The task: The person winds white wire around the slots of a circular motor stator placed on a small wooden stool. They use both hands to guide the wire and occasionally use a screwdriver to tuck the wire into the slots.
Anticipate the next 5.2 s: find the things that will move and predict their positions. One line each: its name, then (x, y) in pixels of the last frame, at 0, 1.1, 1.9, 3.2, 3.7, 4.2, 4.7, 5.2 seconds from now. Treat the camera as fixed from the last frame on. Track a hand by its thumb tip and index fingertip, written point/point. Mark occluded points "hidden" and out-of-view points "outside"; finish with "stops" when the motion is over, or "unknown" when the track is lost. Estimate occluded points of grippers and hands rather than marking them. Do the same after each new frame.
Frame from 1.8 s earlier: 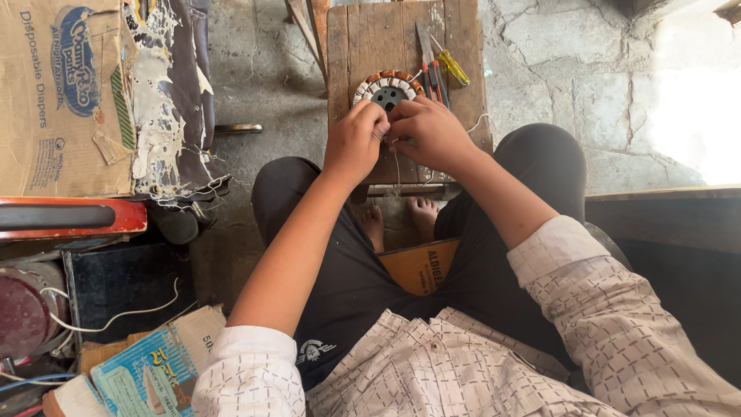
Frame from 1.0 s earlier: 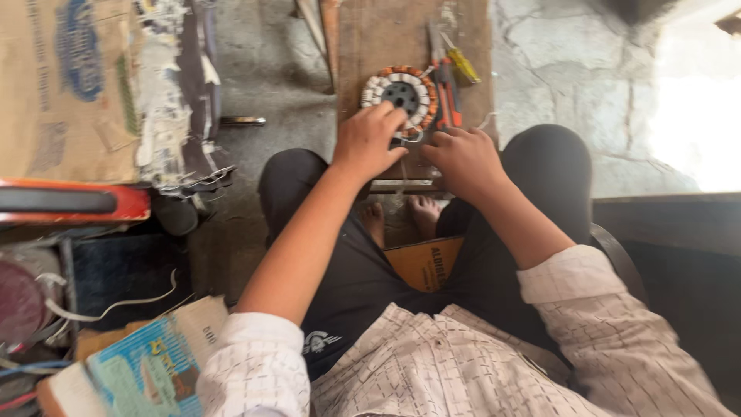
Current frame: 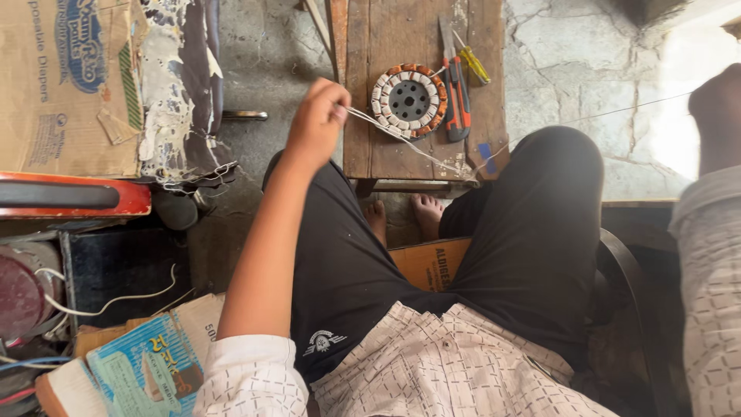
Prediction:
white string: (446, 166) (453, 178) (455, 169) (422, 144) (406, 130) (404, 138) stops
left hand: (348, 112)/(350, 108) (423, 170)/(422, 171) (425, 183)/(423, 176) (413, 154)/(407, 151) (398, 118)/(391, 113) stops
right hand: (686, 87)/(702, 83) (493, 172)/(495, 162) (615, 116)/(617, 115) (430, 126)/(433, 118) (420, 124)/(415, 119) (418, 126)/(415, 124) (418, 129)/(415, 126) (421, 134)/(411, 118)

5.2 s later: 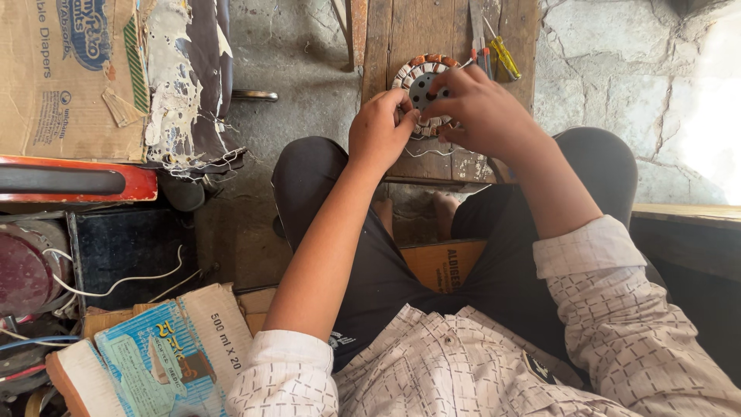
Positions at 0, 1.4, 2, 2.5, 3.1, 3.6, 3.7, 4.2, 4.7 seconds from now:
white string: (423, 136) (422, 133) (427, 129) (436, 100) (423, 101) (428, 122) (424, 120) (430, 107) (426, 99)
left hand: (417, 114)/(407, 112) (417, 113)/(407, 110) (419, 114)/(415, 109) (428, 113)/(424, 107) (435, 123)/(429, 109) (426, 106)/(422, 102) (428, 105)/(424, 101) (427, 117)/(423, 108) (425, 117)/(424, 104)
right hand: (439, 135)/(430, 118) (450, 106)/(444, 105) (435, 117)/(438, 98) (444, 101)/(441, 84) (434, 100)/(439, 88) (435, 132)/(433, 116) (433, 127)/(433, 115) (443, 103)/(435, 88) (432, 103)/(441, 95)

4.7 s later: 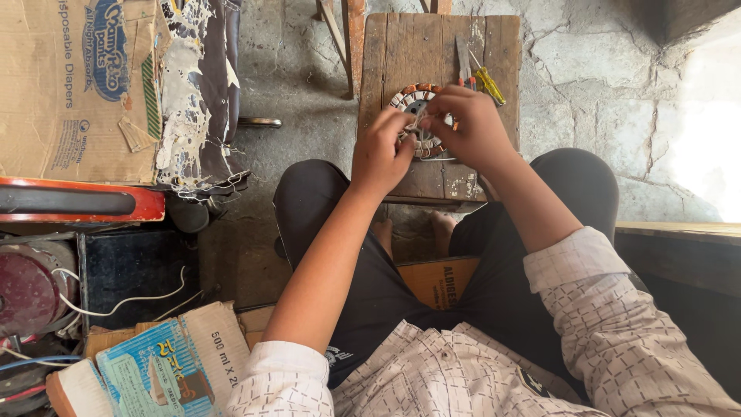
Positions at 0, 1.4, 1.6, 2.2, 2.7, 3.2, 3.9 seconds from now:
left hand: (416, 138)/(415, 126) (397, 117)/(397, 117) (400, 119)/(401, 118) (410, 119)/(407, 125) (424, 131)/(418, 111) (409, 121)/(393, 98) (391, 113)/(381, 109)
right hand: (423, 125)/(430, 118) (436, 116)/(440, 105) (414, 148)/(418, 141) (416, 133)/(419, 120) (423, 118)/(427, 110) (416, 136)/(420, 131) (419, 123)/(425, 118)

